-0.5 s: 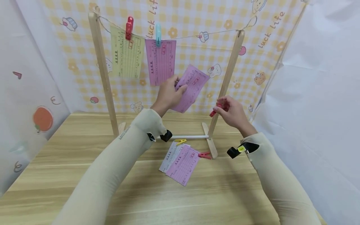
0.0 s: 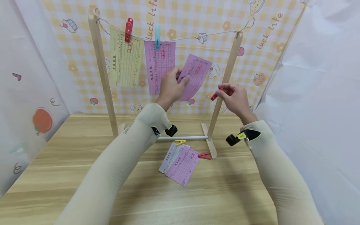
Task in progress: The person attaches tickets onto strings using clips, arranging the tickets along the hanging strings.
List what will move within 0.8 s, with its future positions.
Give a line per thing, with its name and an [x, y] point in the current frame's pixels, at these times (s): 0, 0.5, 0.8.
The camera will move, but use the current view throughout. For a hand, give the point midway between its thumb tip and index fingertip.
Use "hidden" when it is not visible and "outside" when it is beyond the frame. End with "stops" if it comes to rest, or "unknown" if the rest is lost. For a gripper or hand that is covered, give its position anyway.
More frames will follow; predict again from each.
pink paper ticket: [193, 77] [192, 69] [191, 61]
red clip: [217, 94] [217, 70] [215, 51]
left hand: [186, 75] [184, 64] [182, 58]
right hand: [216, 89] [218, 61] [217, 42]

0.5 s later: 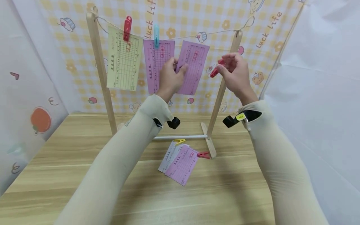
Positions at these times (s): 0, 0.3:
pink paper ticket: [192, 68] [190, 61]
red clip: [217, 69] [215, 50]
right hand: [218, 60] [216, 41]

